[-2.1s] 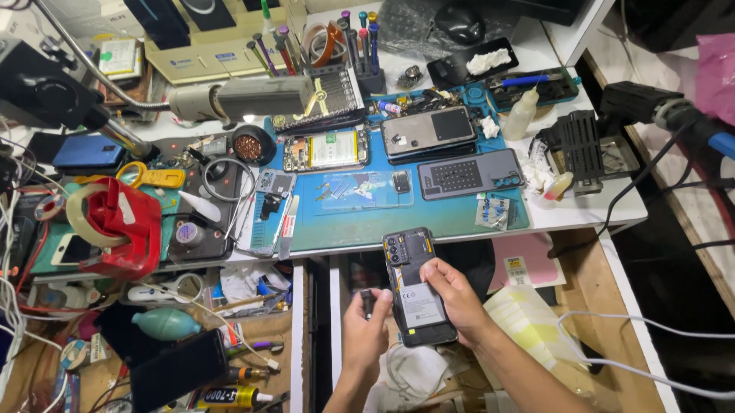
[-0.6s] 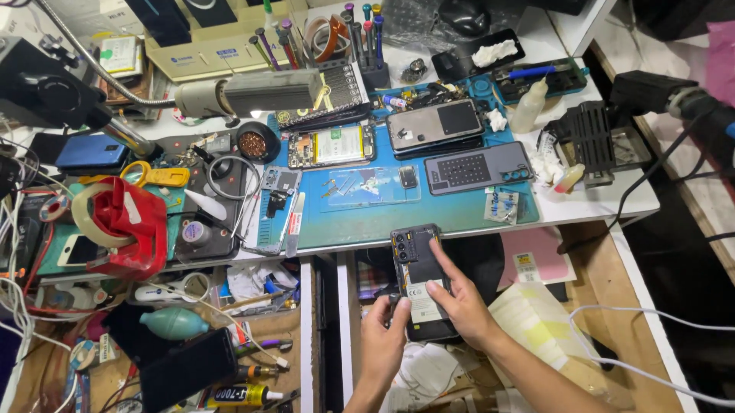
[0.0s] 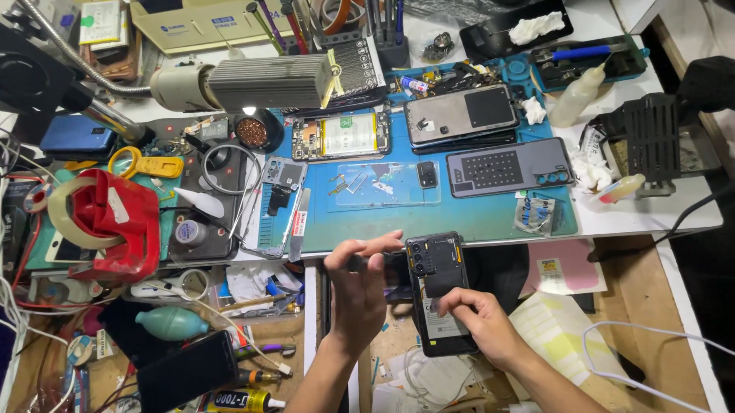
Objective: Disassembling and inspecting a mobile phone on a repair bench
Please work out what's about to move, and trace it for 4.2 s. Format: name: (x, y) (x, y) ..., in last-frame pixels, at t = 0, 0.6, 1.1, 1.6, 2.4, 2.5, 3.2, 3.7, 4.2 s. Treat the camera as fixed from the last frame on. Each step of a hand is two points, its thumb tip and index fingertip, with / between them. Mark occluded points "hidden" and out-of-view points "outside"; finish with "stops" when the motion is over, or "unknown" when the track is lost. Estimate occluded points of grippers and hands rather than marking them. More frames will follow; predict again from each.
black smartphone with back cover removed: (442, 294) (444, 296) (445, 294) (443, 292) (444, 293) (443, 293) (467, 277) (468, 292) (470, 288)
small dark precision screwdriver: (362, 263) (383, 261) (406, 248) (357, 309) (370, 339) (368, 335) (372, 300) (420, 354) (384, 322)
left hand: (378, 261)/(367, 252) (397, 258)/(392, 255) (418, 250)/(403, 246) (371, 307)/(337, 295) (333, 327)/(378, 336) (331, 323)/(374, 332) (391, 302)/(389, 310) (432, 331)/(432, 332) (426, 306)/(420, 287)
right hand: (451, 307)/(444, 317) (455, 308)/(441, 319) (453, 307)/(443, 316) (453, 307)/(445, 319) (459, 314)/(451, 325) (457, 314)/(449, 326) (477, 293)/(470, 305) (476, 308)/(471, 323) (624, 301)/(537, 270)

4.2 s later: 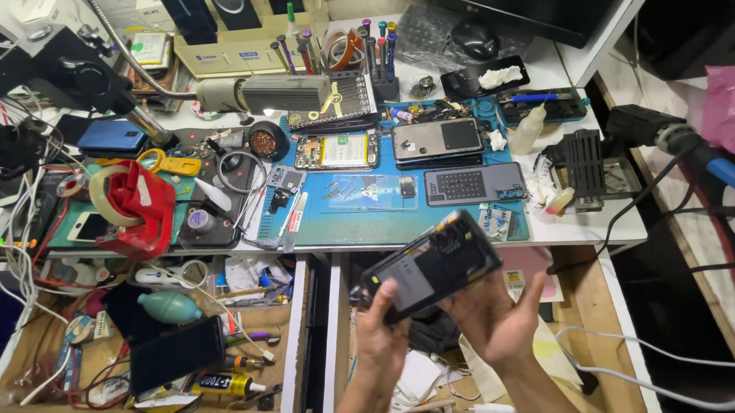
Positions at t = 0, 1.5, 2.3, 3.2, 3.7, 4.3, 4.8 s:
black smartphone with back cover removed: (430, 267) (420, 282) (422, 283) (399, 278) stops
small dark precision screwdriver: (359, 298) (363, 231) (410, 227) (356, 228) (364, 223) (364, 203) (371, 213)
left hand: (394, 284)/(392, 273) (380, 229)/(371, 211) (417, 228)/(419, 216) (366, 229)/(364, 214) (368, 223)/(370, 213) (385, 207)/(365, 201) (397, 215)/(374, 203)
right hand: (543, 274)/(477, 247) (430, 275)/(415, 256) (423, 276)/(412, 254) (400, 276)/(391, 250) stops

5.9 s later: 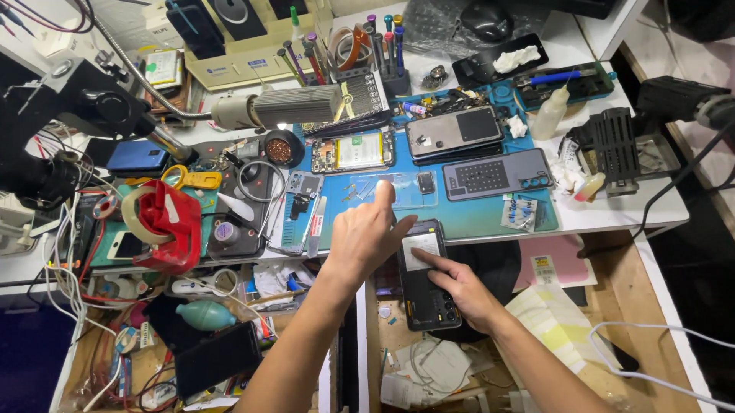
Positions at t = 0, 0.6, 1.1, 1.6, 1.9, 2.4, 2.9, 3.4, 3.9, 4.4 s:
small dark precision screwdriver: (393, 216) (394, 219) (391, 218) (380, 213) (380, 212) (397, 237) (375, 212) (404, 203) hidden hidden
left hand: (413, 222)/(388, 205) (417, 227)/(392, 207) (414, 222)/(388, 207) (389, 220)/(384, 206) (386, 216)/(379, 204) (410, 245)/(401, 226) (382, 219)/(377, 210) (401, 224)/(405, 204) (404, 202)/(386, 202) (418, 208)/(392, 202)
right hand: (428, 274)/(415, 250) (429, 275)/(414, 251) (430, 273)/(416, 250) (431, 272)/(416, 248) (431, 273)/(417, 251) (432, 263)/(430, 277) (424, 273)/(425, 286) (425, 271)/(427, 282) stops

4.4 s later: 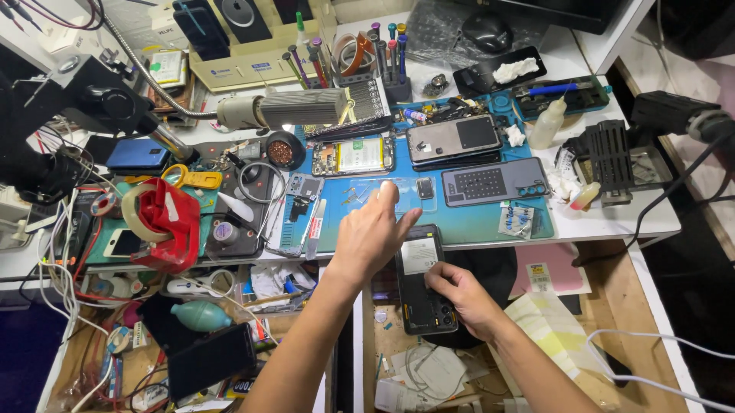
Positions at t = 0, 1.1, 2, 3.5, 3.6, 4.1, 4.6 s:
small dark precision screwdriver: hidden (391, 214) (389, 232) hidden hidden hidden hidden
left hand: (419, 211)/(394, 205) (417, 216)/(389, 204) (399, 237)/(391, 222) (413, 218)/(409, 207) (414, 217)/(414, 207) stops
right hand: (425, 277)/(428, 285) (426, 275)/(428, 284) (433, 266)/(434, 283) (430, 267)/(437, 289) (430, 268)/(438, 291) (480, 233)/(479, 255) (479, 168)/(481, 173)

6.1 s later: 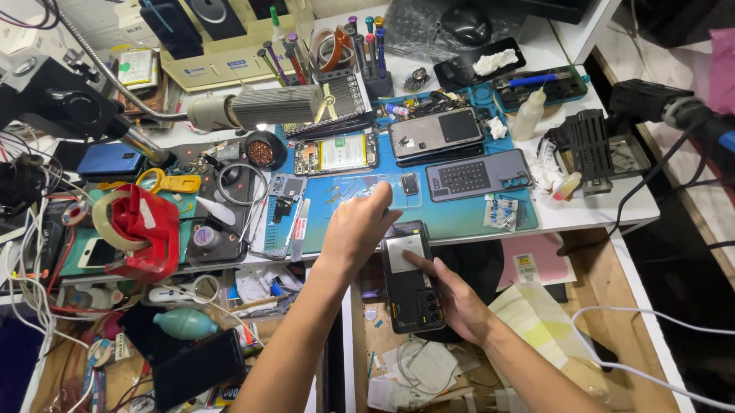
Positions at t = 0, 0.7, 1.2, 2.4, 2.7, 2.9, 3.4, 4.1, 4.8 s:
small dark precision screwdriver: hidden hidden (391, 213) (377, 219) (379, 220) (380, 218) hidden hidden hidden
left hand: (400, 214)/(377, 207) (415, 205)/(384, 199) (419, 217)/(391, 201) (390, 222)/(379, 219) (387, 225)/(383, 217) (386, 225)/(383, 215) (382, 247)/(410, 226) (387, 237)/(408, 217) (389, 234)/(409, 217)
right hand: (435, 258)/(402, 254) (439, 259)/(404, 255) (440, 259)/(404, 252) (419, 270)/(426, 290) (413, 280)/(424, 290) (413, 279)/(422, 290) (414, 280)/(424, 291) (463, 218)/(467, 227) (483, 200)/(476, 200)

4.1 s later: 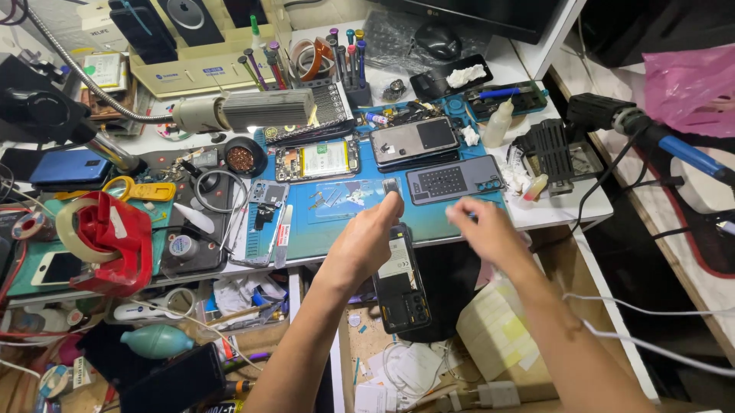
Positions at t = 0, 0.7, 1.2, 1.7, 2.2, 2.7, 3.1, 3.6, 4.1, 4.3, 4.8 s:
small dark precision screwdriver: hidden hidden hidden (379, 218) (382, 220) (377, 216) (368, 213) (388, 241) (390, 213) (390, 211) (403, 204)
left hand: (377, 237)/(396, 217) (379, 234)/(398, 216) (389, 222)/(389, 208) (399, 224)/(384, 206) (409, 221)/(381, 212) (392, 227)/(378, 208) (376, 221)/(371, 209) (397, 253)/(390, 239) (394, 221)/(394, 209) (397, 217)/(394, 208) (412, 215)/(407, 203)
right hand: (447, 217)/(451, 226) (466, 199)/(458, 199) (423, 269)/(401, 256) (422, 269)/(395, 253) (423, 267)/(396, 253) (422, 268)/(396, 252) (422, 269)/(397, 252) (415, 263)/(413, 284) (403, 278)/(408, 285) stops

